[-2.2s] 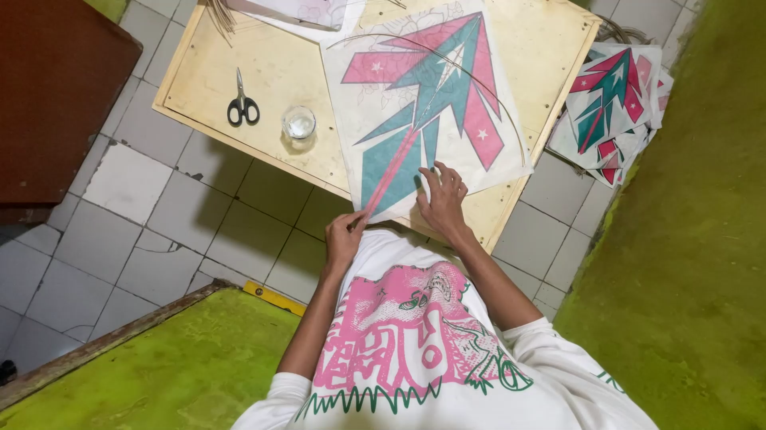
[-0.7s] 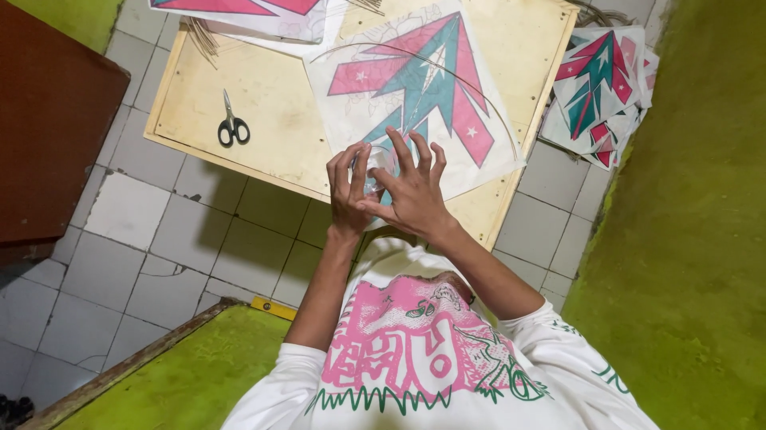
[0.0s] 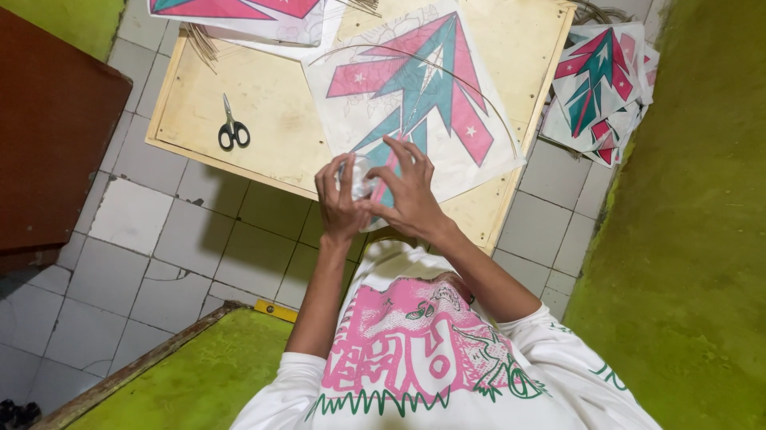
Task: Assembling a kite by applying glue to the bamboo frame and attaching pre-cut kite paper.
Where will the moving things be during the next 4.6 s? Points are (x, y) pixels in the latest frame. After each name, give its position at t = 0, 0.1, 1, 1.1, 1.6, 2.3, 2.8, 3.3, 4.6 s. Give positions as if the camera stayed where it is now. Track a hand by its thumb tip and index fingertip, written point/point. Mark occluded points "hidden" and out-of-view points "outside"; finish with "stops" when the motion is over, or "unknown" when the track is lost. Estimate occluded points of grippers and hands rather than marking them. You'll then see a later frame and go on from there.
small clear glue jar: (356, 178) (341, 174) (308, 166) stops
left hand: (364, 185)/(350, 154) (346, 177)/(326, 149) (367, 229)/(362, 230) (368, 225)/(364, 228) (367, 224)/(366, 226) (366, 224)/(366, 226) (367, 226)/(366, 229) (363, 223)/(360, 225) (368, 230)/(364, 233)
right hand: (358, 206)/(372, 178) (382, 191)/(384, 163) (381, 221)/(372, 201) (381, 223)/(374, 202) (379, 224)/(371, 204) (378, 225)/(372, 206) (380, 227)/(373, 213) (312, 188)/(310, 170) (388, 211)/(387, 190)

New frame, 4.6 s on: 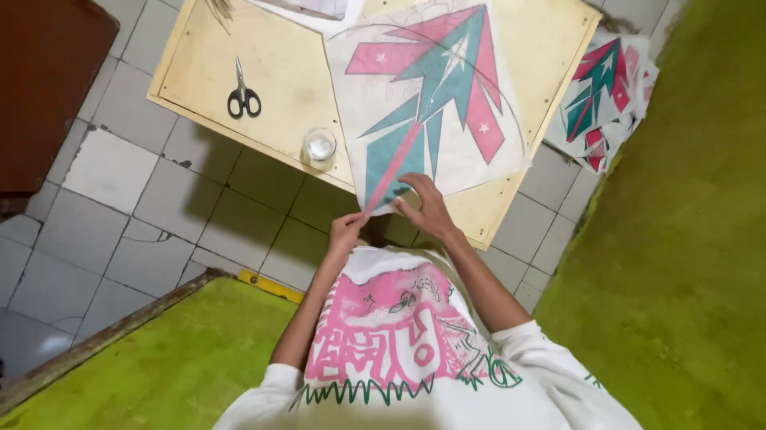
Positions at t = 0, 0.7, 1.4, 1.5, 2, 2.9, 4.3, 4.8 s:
right hand: (394, 201)/(397, 179) (378, 221)/(378, 193) (380, 220)/(377, 192) (377, 230)/(373, 202) (374, 237)/(370, 211) (373, 230)/(373, 200) (392, 186)/(395, 161) (421, 195)/(433, 188)

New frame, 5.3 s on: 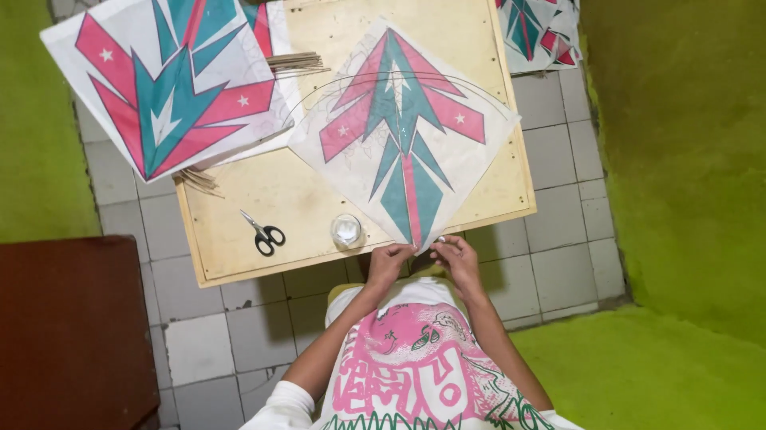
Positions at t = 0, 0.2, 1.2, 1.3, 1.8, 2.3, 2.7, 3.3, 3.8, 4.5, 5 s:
bamboo kite frame: (403, 134) (403, 132) (498, 118) (484, 118) (442, 125) (448, 135) (451, 144) (515, 129) (418, 99) (400, 135) (398, 131)
left hand: (418, 248)/(417, 246) (418, 251)/(419, 248) (395, 279)/(397, 283) (388, 277)/(389, 282) (372, 280)/(372, 280) (377, 288)/(378, 287) (375, 295)/(377, 295) (392, 281)/(402, 279) (275, 163)/(283, 160) (293, 145)/(291, 140) (293, 141)/(293, 137)
right hand: (438, 246)/(440, 240) (430, 234)/(431, 228) (528, 68)/(521, 62) (518, 76)/(510, 71) (463, 122)/(465, 121) (422, 197)/(432, 191) (420, 207)/(434, 198) (473, 187)/(507, 171) (423, 189)/(449, 173) (409, 187)/(424, 182) (408, 186)/(421, 183)

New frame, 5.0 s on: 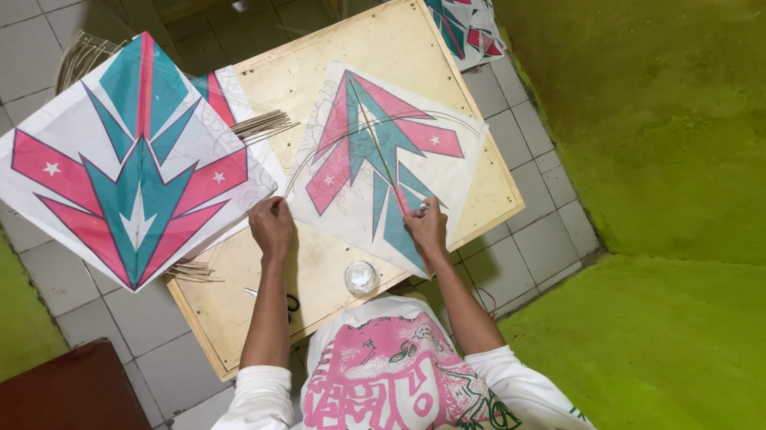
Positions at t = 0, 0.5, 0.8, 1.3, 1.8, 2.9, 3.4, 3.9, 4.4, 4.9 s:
left hand: (283, 205)/(282, 201) (284, 204)/(281, 200) (283, 204)/(281, 200) (284, 203)/(280, 199) (265, 207)/(262, 204) (285, 203)/(284, 203) (281, 206)/(278, 203) (284, 205)/(281, 204) stops
right hand: (409, 217)/(420, 210) (408, 218)/(418, 211) (409, 216)/(418, 211) (409, 216)/(418, 212) (409, 216)/(418, 212) (412, 212)/(418, 210) (412, 211)/(418, 210) (410, 213)/(418, 212) (449, 208)/(463, 206) (439, 255)/(459, 258)

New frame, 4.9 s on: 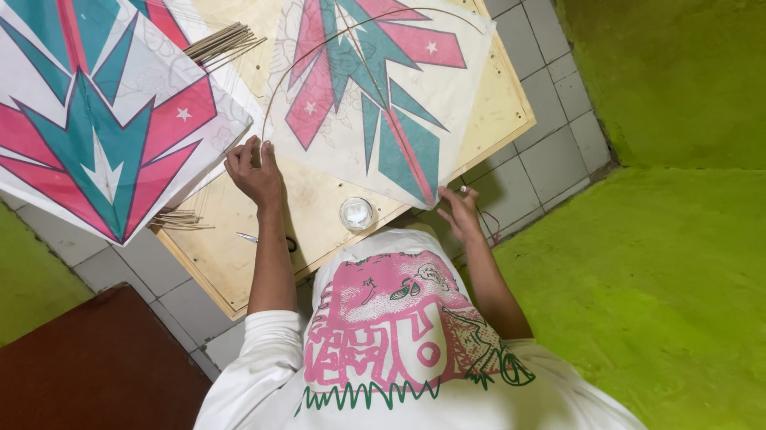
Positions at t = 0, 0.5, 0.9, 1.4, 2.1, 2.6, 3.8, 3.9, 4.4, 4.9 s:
bamboo kite frame: (377, 87) (379, 87) (380, 90) (379, 87) (377, 77) (378, 78) (372, 71) (372, 69) (377, 73) (384, 77)
pink and teal kite paper: (378, 90) (380, 88) (380, 90) (379, 89) (377, 79) (378, 79) (373, 72) (373, 71) (377, 76) (384, 77)
left hand: (267, 141)/(257, 140) (275, 144)/(261, 141) (273, 145)/(263, 143) (273, 143)/(262, 142) (269, 141)/(252, 138) (273, 143)/(259, 139) (266, 139)/(258, 137) (266, 139)/(258, 137) (347, 147)/(342, 144) (421, 177)/(423, 163)
right hand: (438, 185)/(460, 187) (428, 202)/(447, 192) (425, 206)/(444, 193) (428, 203)/(444, 195) (431, 187)/(448, 184) (434, 187)/(454, 183) (372, 134)/(380, 97) (372, 133)/(380, 96) (399, 104)/(386, 78) (398, 117)/(385, 83)

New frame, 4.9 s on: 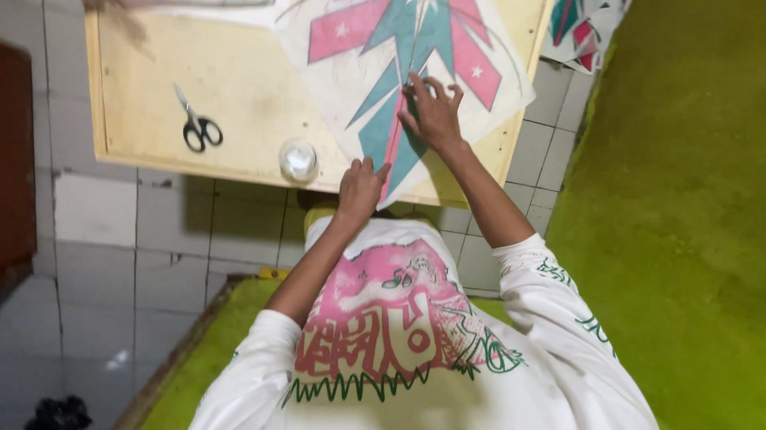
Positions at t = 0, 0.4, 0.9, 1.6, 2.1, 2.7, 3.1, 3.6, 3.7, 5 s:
left hand: (376, 177)/(386, 167) (387, 182)/(389, 170) (385, 185)/(391, 159) (387, 186)/(392, 158) (383, 182)/(391, 155) (403, 156)/(404, 130) (405, 118)/(410, 87) (409, 120)/(415, 71) (412, 118)/(414, 71) (422, 25)/outside
right hand: (397, 112)/(409, 74) (400, 112)/(410, 72) (396, 117)/(412, 73) (410, 73)/(415, 38) (420, 43)/(426, 6) (411, 51)/(425, 3) (409, 50)/(423, 6) (414, 42)/(424, 4) (416, 26)/outside outside

